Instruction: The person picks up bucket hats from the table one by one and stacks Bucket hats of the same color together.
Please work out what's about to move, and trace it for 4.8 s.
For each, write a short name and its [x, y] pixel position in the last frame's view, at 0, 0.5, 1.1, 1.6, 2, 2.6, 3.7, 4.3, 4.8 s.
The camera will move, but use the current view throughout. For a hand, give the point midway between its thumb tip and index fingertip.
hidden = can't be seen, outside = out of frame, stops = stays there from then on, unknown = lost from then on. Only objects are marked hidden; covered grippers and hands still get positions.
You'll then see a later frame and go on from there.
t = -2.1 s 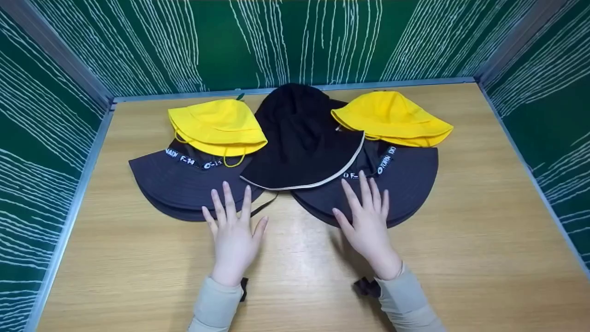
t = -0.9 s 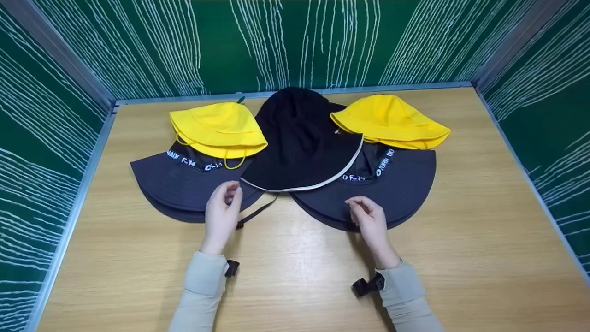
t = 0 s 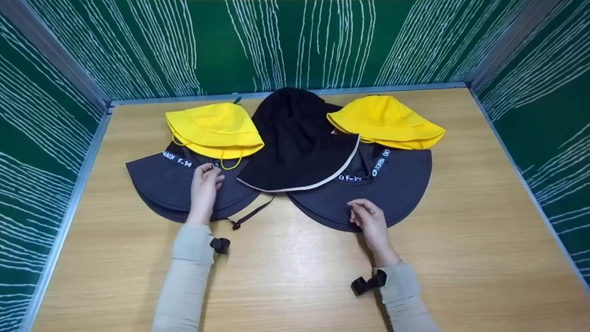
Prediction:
yellow bucket hat: [217, 130] [217, 130] [217, 130] [216, 127] [217, 127] [217, 126] [223, 104] [239, 139] [239, 155]
left hand: [226, 164] [217, 154] [217, 153] [221, 146] [221, 144] [221, 141] [238, 134] [253, 173] [255, 189]

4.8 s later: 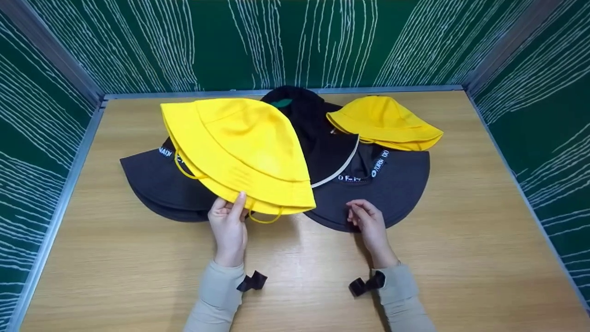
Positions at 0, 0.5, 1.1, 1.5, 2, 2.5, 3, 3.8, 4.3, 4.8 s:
yellow bucket hat: [242, 154] [250, 160] [257, 165] [272, 172] [288, 179] [283, 200] [279, 213] [275, 211] [262, 196] [251, 206]
left hand: [255, 188] [262, 195] [269, 201] [271, 199] [266, 200] [223, 185] [229, 186] [233, 202] [221, 198] [204, 212]
right hand: [362, 203] [346, 178] [323, 185] [325, 188] [328, 192] [331, 213] [327, 223] [336, 210] [332, 196] [316, 199]

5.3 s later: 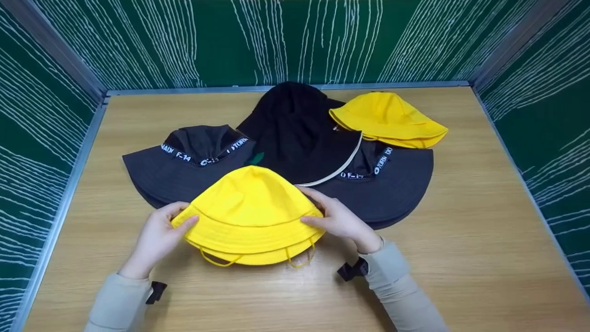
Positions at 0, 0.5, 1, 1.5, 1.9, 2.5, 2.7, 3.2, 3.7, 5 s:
yellow bucket hat: [252, 216] [251, 223] [250, 229] [252, 229] [251, 231] [254, 231] [255, 231] [263, 234] stops
left hand: [209, 210] [211, 209] [211, 216] [211, 221] [209, 227] [208, 229] [209, 228] [225, 203] [258, 193] [278, 202]
right hand: [309, 201] [305, 205] [303, 211] [305, 213] [304, 214] [307, 215] [309, 218] [314, 212] [341, 185] [401, 138]

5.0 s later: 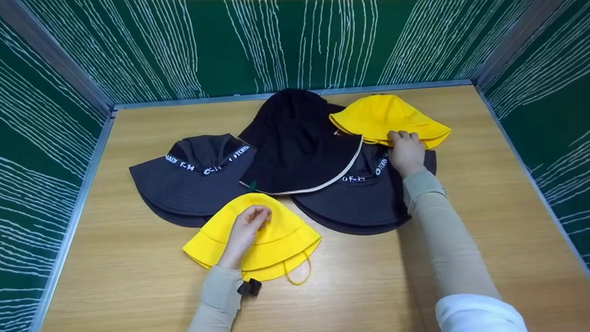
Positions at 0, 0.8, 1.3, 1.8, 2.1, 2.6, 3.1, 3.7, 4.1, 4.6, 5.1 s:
yellow bucket hat: [390, 120] [390, 118] [386, 102] [363, 107] [333, 154] [316, 197] [301, 195] [300, 212] [301, 220] [294, 214] [294, 208]
left hand: [280, 209] [280, 210] [280, 209] [279, 202] [283, 191] [292, 196] [287, 189] [291, 196] [287, 204] [269, 207] [261, 221]
right hand: [403, 140] [413, 130] [434, 108] [421, 105] [393, 138] [357, 184] [347, 203] [365, 153] [348, 187] [358, 183] [360, 185]

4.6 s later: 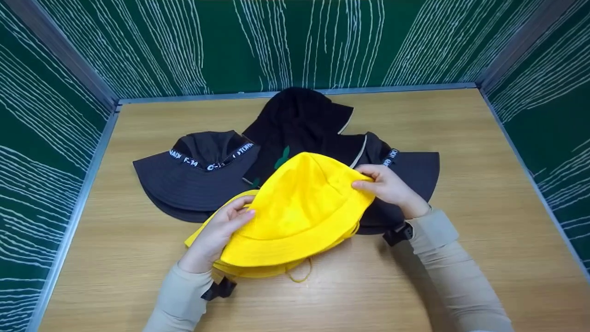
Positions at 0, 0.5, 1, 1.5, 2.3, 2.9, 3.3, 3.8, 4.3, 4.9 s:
yellow bucket hat: [297, 211] [297, 204] [289, 200] [264, 208] [251, 229] [255, 232] [258, 231] [262, 232] stops
left hand: [272, 203] [264, 217] [249, 221] [217, 220] [204, 232] [205, 233] [208, 231] [210, 235] stops
right hand: [361, 182] [364, 184] [357, 181] [330, 190] [314, 204] [318, 210] [323, 213] [331, 223] stops

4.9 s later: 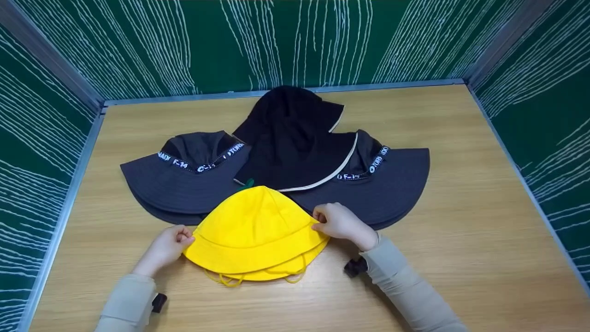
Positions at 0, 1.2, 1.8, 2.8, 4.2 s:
left hand: [205, 237] [202, 234] [217, 212] [268, 200] [273, 204]
right hand: [325, 224] [326, 224] [325, 219] [337, 199] [343, 165]

